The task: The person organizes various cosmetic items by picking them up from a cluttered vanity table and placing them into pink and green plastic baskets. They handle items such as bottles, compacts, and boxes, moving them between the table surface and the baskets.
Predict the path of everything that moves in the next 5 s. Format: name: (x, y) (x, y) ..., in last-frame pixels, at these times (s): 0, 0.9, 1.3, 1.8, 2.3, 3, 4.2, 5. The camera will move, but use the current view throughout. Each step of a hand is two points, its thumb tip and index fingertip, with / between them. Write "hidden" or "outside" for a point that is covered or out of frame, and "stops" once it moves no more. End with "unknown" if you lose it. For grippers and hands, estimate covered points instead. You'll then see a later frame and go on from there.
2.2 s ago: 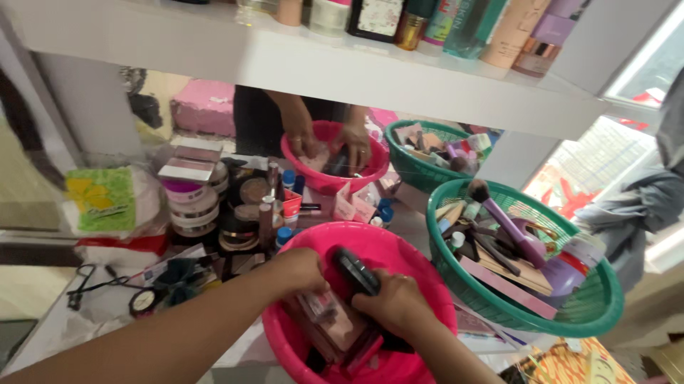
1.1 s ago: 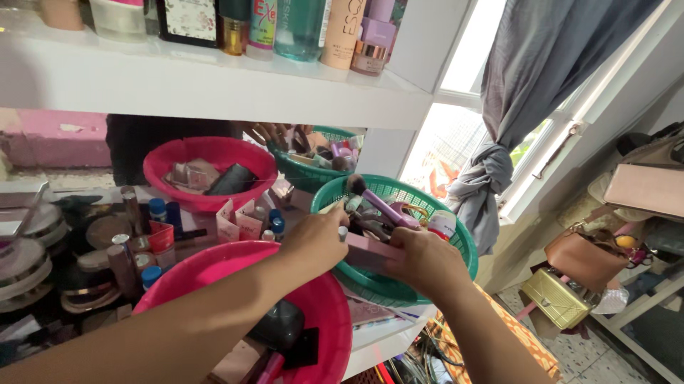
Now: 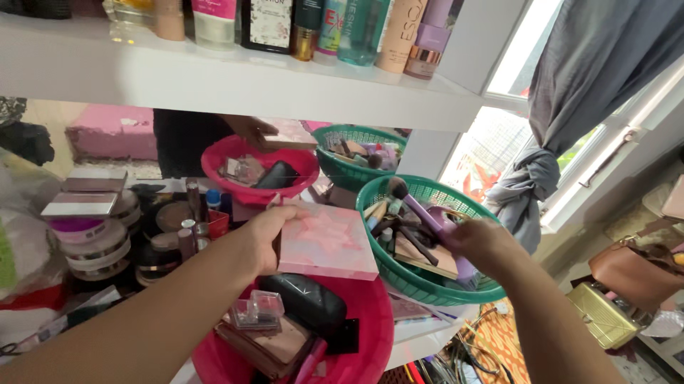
pink eyeshadow palette: (326, 241) (321, 250) (327, 244) (335, 236) (354, 242) (374, 257) (440, 184) (429, 192)
peach palette with black label: (425, 254) (448, 193) (314, 230) (290, 239) (307, 241) (323, 256) (391, 172) (377, 177)
white Marina lotion bottle: hidden (405, 247) (405, 247) (405, 247) (408, 230) (556, 113) (496, 16) (490, 13)
left hand: (305, 213)/(315, 218) (305, 217)/(321, 228) (300, 197)/(327, 211) (279, 215)/(292, 223) (290, 215)/(304, 221) (319, 227)/(326, 227) (387, 138)/(394, 154) (376, 142)/(388, 156)
right hand: (443, 250)/(441, 234) (490, 182)/(495, 171) (347, 264)/(342, 246) (421, 246)/(428, 251) (421, 247)/(419, 232) (525, 142)/(519, 118) (468, 61)/(470, 6) (471, 65)/(492, 35)

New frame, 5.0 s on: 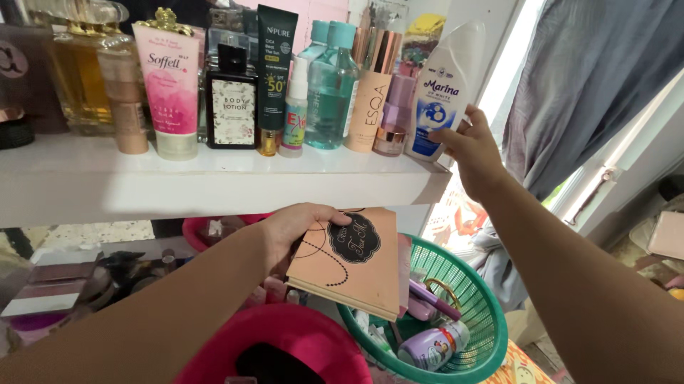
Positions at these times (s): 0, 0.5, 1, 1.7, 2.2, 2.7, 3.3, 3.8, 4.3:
pink eyeshadow palette: (404, 269) (403, 270) (353, 307) (347, 351) (316, 377) (290, 360) outside hidden hidden
peach palette with black label: (348, 259) (348, 260) (297, 302) (290, 352) outside outside outside (279, 380) (258, 344)
white Marina lotion bottle: (445, 94) (435, 90) (424, 105) stops
purple makeup brush: (433, 300) (433, 300) (433, 300) (408, 334) (384, 325) (414, 313) outside outside outside
left hand: (345, 222)/(360, 233) (344, 223)/(359, 234) (295, 272)/(308, 274) (286, 318)/(299, 323) (259, 350)/(270, 353) (226, 354)/(245, 359) (231, 371)/(244, 375) (274, 323)/(263, 293) (246, 322)/(263, 331)
right hand: (435, 136)/(452, 104) (425, 130)/(436, 108) (419, 267)/(415, 260) (398, 304)/(400, 287) (387, 319)/(386, 303) (399, 270)/(393, 278) outside/(306, 360) (302, 343)/(298, 332) (416, 318)/(412, 285)

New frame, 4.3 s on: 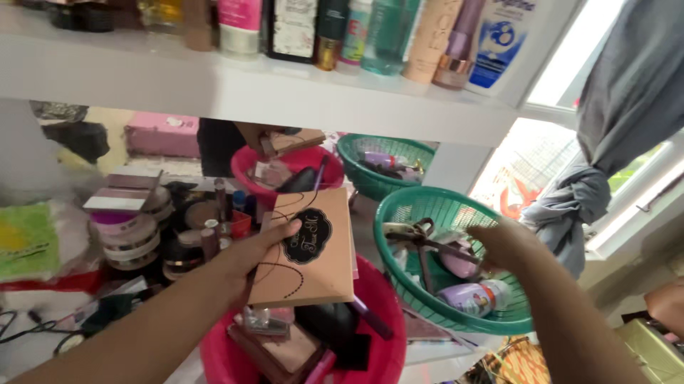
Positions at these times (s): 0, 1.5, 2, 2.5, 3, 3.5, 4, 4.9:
peach palette with black label: (306, 247) (335, 261) (320, 263) (309, 272) (250, 294) (251, 283) (304, 283) (329, 272)
white Marina lotion bottle: (500, 34) (500, 34) (500, 34) (500, 34) (500, 34) (500, 34) (500, 34) (483, 4)
purple and red bottle with white cap: (474, 297) (352, 194) (345, 194) (333, 205) (293, 225) (296, 220) (345, 221) (360, 210)
small jar with rose-gold lid: (453, 73) (453, 73) (454, 67) (432, 41) outside (128, 4) (131, 13) (131, 13)
left hand: (298, 225)/(311, 239) (316, 222)/(333, 234) (299, 220)/(318, 223) (288, 234)/(308, 234) (235, 241)/(253, 249) (239, 230)/(258, 241) (293, 239)/(320, 239) (313, 230)/(339, 231)
right hand: (457, 261)/(457, 232) (387, 151)/(420, 110) (441, 68)/(472, 50) (392, 39)/(439, 25) outside outside (490, 46)/(550, 26) (459, 63)/(476, 65)

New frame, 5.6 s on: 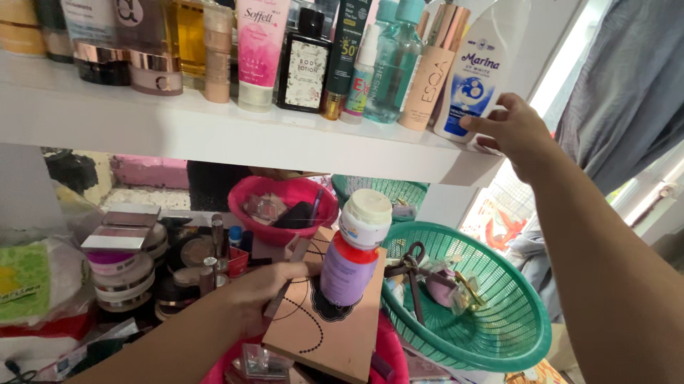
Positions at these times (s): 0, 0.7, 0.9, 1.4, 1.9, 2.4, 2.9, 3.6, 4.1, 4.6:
peach palette with black label: (326, 318) (321, 322) (322, 312) (341, 261) (350, 242) (349, 245) (354, 249) (360, 262) stops
white Marina lotion bottle: (478, 75) (432, 69) stops
purple and red bottle with white cap: (353, 250) (351, 254) (344, 246) (364, 198) (378, 171) (374, 174) (380, 179) (386, 186) stops
square lilac bottle: (449, 97) (449, 97) (449, 97) (449, 97) (449, 97) (464, 95) (466, 105) (466, 112) stops
left hand: (315, 271)/(337, 275) (315, 276)/(341, 277) (307, 274)/(333, 273) (330, 223)/(341, 236) (339, 203)/(350, 225) (333, 207)/(346, 229) (339, 210)/(355, 229) (348, 219)/(363, 228) (341, 215)/(343, 233) (343, 219)/(348, 234)
right hand: (466, 122)/(479, 105) (438, 130)/(457, 122) (407, 193)/(409, 194) (395, 205)/(380, 211) (493, 148)/(473, 155) (450, 107)/(469, 94) (453, 119)/(472, 104) (476, 133)/(473, 100) (451, 101)/(439, 88) (485, 105)/(492, 77)

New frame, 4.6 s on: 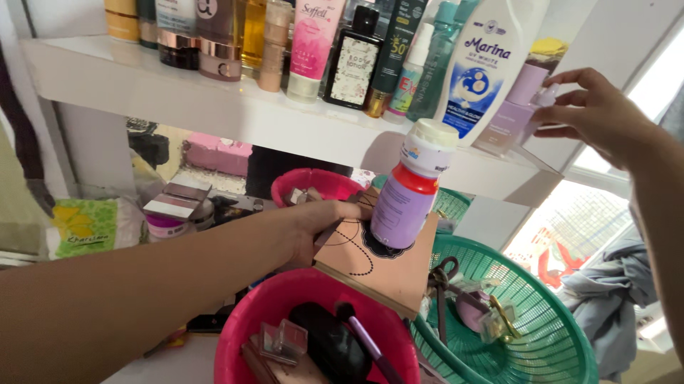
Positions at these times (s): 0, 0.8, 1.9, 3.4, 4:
peach palette with black label: (377, 258) (392, 265) (389, 272) (441, 273) (442, 276)
white Marina lotion bottle: (481, 66) (470, 69) (551, 49) hidden hidden
purple and red bottle with white cap: (411, 187) (435, 194) (429, 202) (487, 207) (488, 211)
small lilac dropper bottle: (540, 112) (523, 127) stops
left hand: (369, 215)/(372, 231) (389, 222)/(399, 239) (379, 226)/(398, 234) (439, 231)/(441, 248) (437, 236)/(443, 251)
right hand: (536, 113)/(548, 85) (502, 31)/(536, 35) (533, 49)/(549, 35) (623, 102)/(596, 129) (633, 109)/(618, 123)

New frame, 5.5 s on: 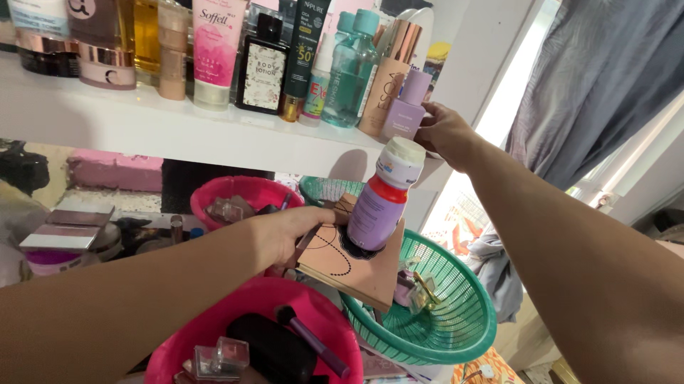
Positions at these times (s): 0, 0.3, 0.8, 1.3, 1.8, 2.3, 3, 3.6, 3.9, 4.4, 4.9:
peach palette with black label: (351, 258) (355, 259) (355, 262) (348, 262) (343, 266) (339, 264) (333, 266) (347, 256) (346, 255) (326, 259) (301, 267)
purple and red bottle with white cap: (383, 196) (385, 199) (385, 200) (378, 200) (377, 201) (368, 198) (363, 200) (370, 192) (448, 82) (427, 101) (425, 96)
square lilac bottle: (405, 109) (404, 110) (441, 110) (422, 110) (386, 93) (341, 96) stops
small lilac dropper bottle: (415, 132) (415, 132) (415, 132) (415, 132) hidden hidden (387, 106) (364, 111) stops
left hand: (343, 220)/(353, 234) (347, 222)/(357, 235) (345, 224)/(353, 238) (337, 223)/(347, 235) (337, 225)/(344, 242) (329, 226)/(339, 241) (321, 229)/(333, 243) (333, 222)/(343, 237) (337, 226)/(343, 238) (318, 229)/(326, 241) (294, 239)/(305, 245)
right hand: (417, 128)/(417, 106) (416, 107)/(419, 103) (439, 116)/(452, 105) (421, 120)/(426, 110) (402, 96)/(402, 79) (372, 104)/(370, 78) (387, 111)/(415, 86) (388, 197)/(392, 139) (468, 64)/(486, 28) (421, 105)/(449, 78) (475, 128)/(488, 131)

